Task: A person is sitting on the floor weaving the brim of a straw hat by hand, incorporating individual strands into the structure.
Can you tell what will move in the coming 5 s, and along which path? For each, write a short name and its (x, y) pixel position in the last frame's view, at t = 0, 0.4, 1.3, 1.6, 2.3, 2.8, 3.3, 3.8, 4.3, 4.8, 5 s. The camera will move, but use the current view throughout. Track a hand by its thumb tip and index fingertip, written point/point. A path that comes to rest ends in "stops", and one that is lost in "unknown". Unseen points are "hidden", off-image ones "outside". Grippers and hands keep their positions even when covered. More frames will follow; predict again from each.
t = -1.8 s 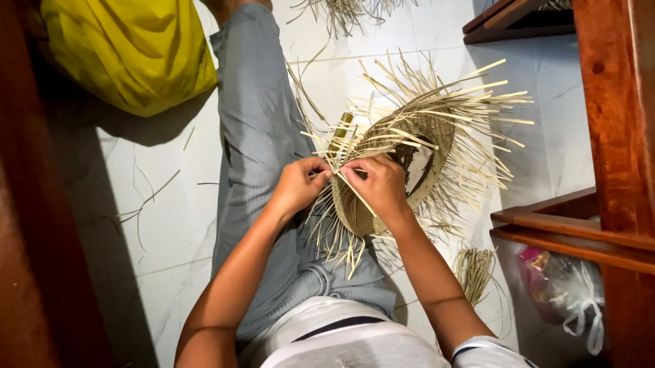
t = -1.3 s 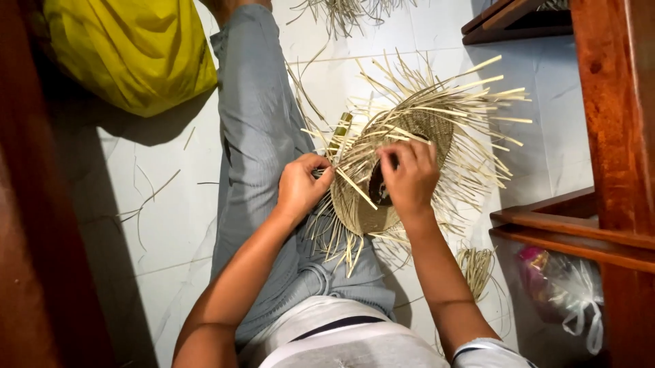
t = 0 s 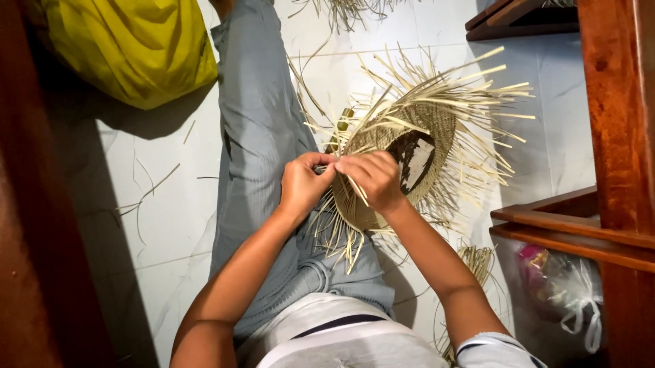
right hand: (343, 166)/(340, 167) (339, 160)/(341, 157) (341, 159)/(347, 154) (350, 171)/(352, 174) (352, 164)/(347, 160) (337, 188)/(328, 185) (335, 172)/(344, 167) (352, 167)/(354, 166) (388, 139)/(394, 140) (354, 165)/(343, 155) (343, 160)/(344, 156)

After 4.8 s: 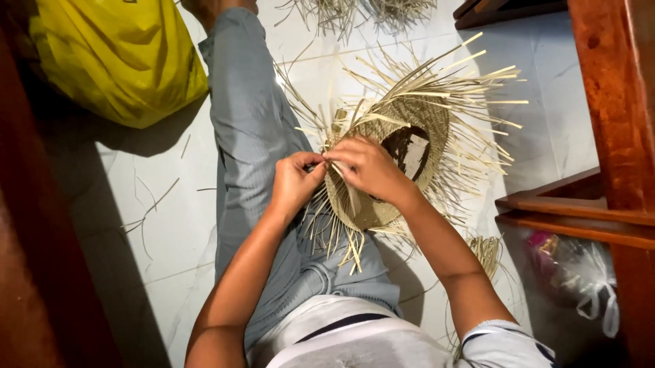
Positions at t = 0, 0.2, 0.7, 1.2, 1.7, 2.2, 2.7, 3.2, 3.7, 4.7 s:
right hand: (342, 166)/(330, 158) (330, 162)/(331, 158) (331, 164)/(327, 164) (324, 160)/(327, 157) (329, 147)/(327, 150) (335, 162)/(337, 159) (361, 176)/(354, 187) (336, 158)/(331, 154) (321, 194)/(314, 194) (338, 151)/(346, 152)

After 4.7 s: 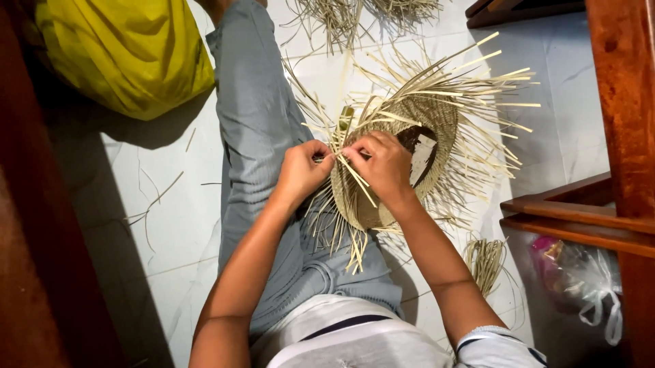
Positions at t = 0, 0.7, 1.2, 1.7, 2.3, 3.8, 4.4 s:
partly woven straw hat: (397, 156) (404, 159) (403, 159) (399, 159) (398, 159) (398, 158) (416, 166)
left hand: (331, 161)/(330, 160) (337, 160)/(338, 156) (333, 160)/(337, 156) (335, 160)/(333, 156) (334, 160)/(334, 157) (338, 153)/(336, 148) (346, 159)/(341, 161)
right hand: (348, 149)/(356, 150) (344, 159)/(342, 153) (346, 154)/(343, 154) (337, 145)/(337, 145) (342, 146)/(341, 148) (347, 149)/(341, 142) (338, 186)/(331, 184)

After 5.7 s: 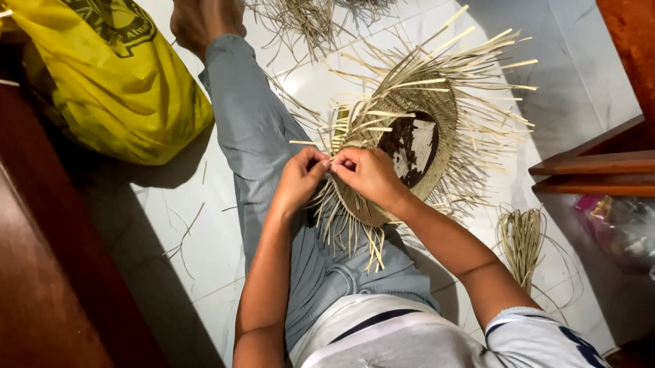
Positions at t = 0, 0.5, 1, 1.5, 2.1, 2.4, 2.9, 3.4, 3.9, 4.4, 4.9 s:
partly woven straw hat: (397, 148) (397, 151) (391, 145) (384, 156) (382, 152) (383, 155) (382, 154) (383, 160) (379, 156) stops
left hand: (327, 165)/(327, 163) (328, 165)/(330, 162) (323, 158)/(323, 156) (316, 158)/(318, 155) (314, 153)/(318, 149) (317, 155)/(316, 151) (317, 150)/(318, 147) (321, 156)/(319, 153) (319, 152)/(318, 148) (319, 152)/(318, 147) (322, 148)/(323, 151)
right hand: (335, 171)/(336, 168) (343, 154)/(350, 153) (345, 164)/(339, 151) (327, 151)/(319, 143) (324, 155)/(321, 158) (316, 141)/(311, 144) (322, 152)/(321, 151) (314, 136)/(318, 140) (324, 146)/(325, 142) (323, 147)/(325, 140) (319, 161)/(323, 160)

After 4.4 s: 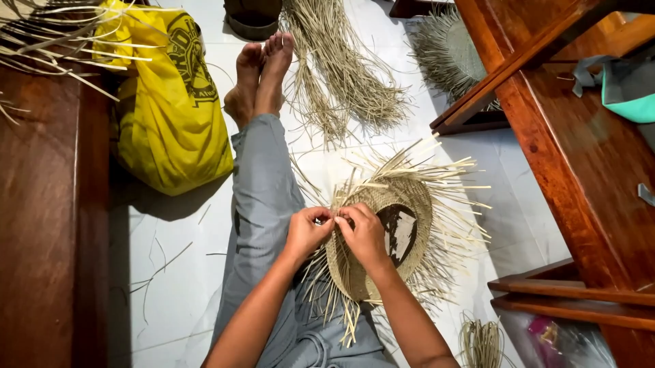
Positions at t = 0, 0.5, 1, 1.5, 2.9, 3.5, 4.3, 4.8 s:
left hand: (333, 224)/(333, 220) (333, 223)/(334, 226) (336, 222)/(332, 218) (335, 222)/(331, 221) (333, 235)/(327, 231) (323, 239)/(325, 236) stops
right hand: (338, 220)/(341, 215) (335, 229)/(338, 229) (341, 220)/(335, 214) (346, 223)/(342, 220) (334, 239)/(336, 244) (337, 234)/(339, 234) (379, 209)/(383, 209) (345, 226)/(347, 225)

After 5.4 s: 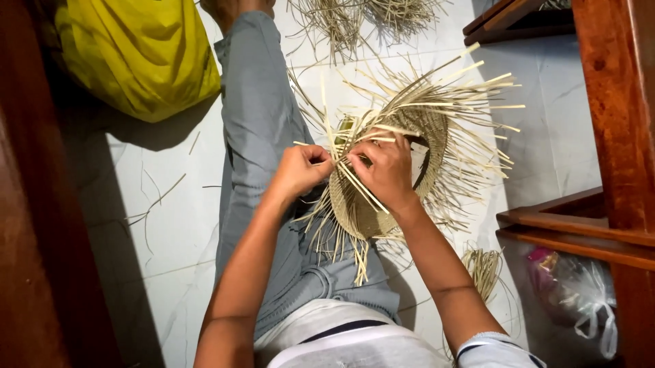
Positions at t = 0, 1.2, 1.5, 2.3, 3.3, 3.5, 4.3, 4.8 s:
left hand: (329, 167)/(330, 168) (326, 164)/(329, 162) (329, 163)/(331, 160) (333, 162)/(331, 157) (335, 161)/(335, 162) (335, 161)/(331, 154) (334, 166)/(338, 161) (325, 164)/(327, 164)
right hand: (348, 155)/(352, 153) (339, 166)/(336, 166) (341, 161)/(336, 162) (343, 156)/(343, 156) (353, 181)/(347, 185) (342, 162)/(342, 157) (315, 187)/(312, 189) (319, 187)/(310, 186)

